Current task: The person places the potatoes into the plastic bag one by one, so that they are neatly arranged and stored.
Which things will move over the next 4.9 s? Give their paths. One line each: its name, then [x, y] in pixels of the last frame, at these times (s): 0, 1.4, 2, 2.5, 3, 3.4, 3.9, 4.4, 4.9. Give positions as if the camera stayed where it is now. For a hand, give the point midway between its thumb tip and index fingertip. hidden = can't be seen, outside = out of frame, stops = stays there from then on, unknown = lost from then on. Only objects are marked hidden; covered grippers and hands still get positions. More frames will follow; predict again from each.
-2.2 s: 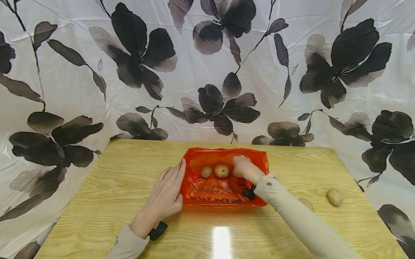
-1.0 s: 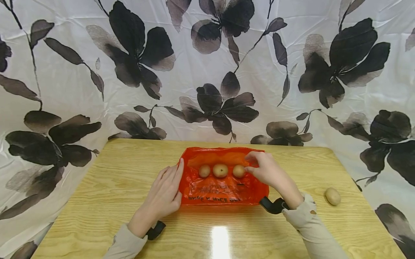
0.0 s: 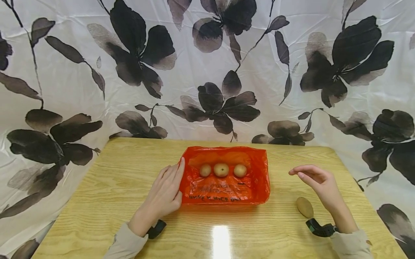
oval potato: [305, 207] [305, 207] [304, 207] [303, 208] [296, 208] [287, 208] [281, 210] [283, 207] [287, 199]
right hand: [289, 171] [297, 206] [296, 204] [294, 204] [288, 205] [279, 206] [273, 208] [276, 205] [280, 197]

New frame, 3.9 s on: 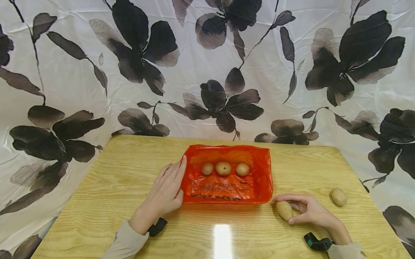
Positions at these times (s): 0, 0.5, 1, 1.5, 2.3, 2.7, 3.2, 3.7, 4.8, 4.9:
oval potato: [284, 210] [286, 208] [290, 199] [283, 186] [254, 167] [237, 163] [220, 170] [215, 180] [214, 186] [214, 186]
right hand: [276, 208] [278, 206] [283, 197] [276, 184] [244, 166] [226, 163] [211, 171] [206, 181] [208, 187] [210, 187]

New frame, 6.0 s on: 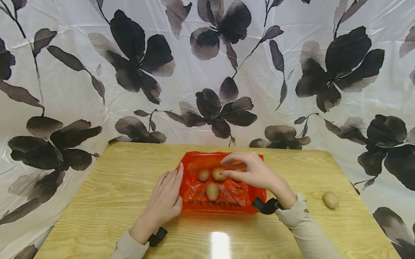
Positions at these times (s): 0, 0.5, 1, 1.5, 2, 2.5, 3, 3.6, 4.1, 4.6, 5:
pale round potato: [331, 200] [331, 200] [331, 200] [331, 200] [331, 200] [331, 199] [330, 201] [328, 199] [324, 196] [319, 194] [311, 192]
right hand: [217, 169] [269, 160] [315, 167] [329, 182] [324, 187] [323, 193] [322, 197] [319, 196] [316, 193] [310, 190] [303, 189]

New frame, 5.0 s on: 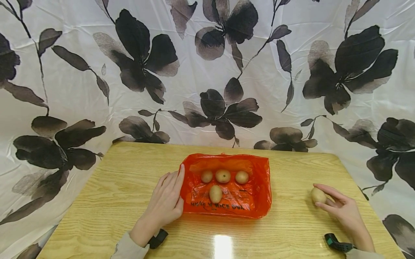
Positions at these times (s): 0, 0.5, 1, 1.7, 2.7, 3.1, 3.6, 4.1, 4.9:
pale round potato: [318, 196] [314, 193] [311, 190] [305, 186] [279, 178] [264, 178] [249, 176] [238, 180] [234, 189]
right hand: [309, 193] [305, 191] [303, 189] [296, 184] [268, 177] [254, 179] [240, 175] [229, 179] [225, 190]

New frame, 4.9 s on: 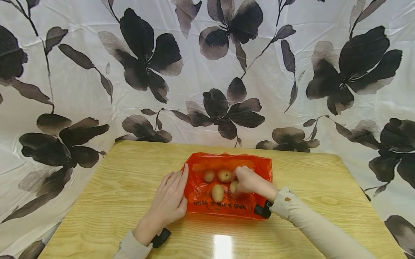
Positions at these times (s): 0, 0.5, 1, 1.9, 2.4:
right hand: [227, 190] [230, 190] [231, 189] [228, 181] [236, 175]

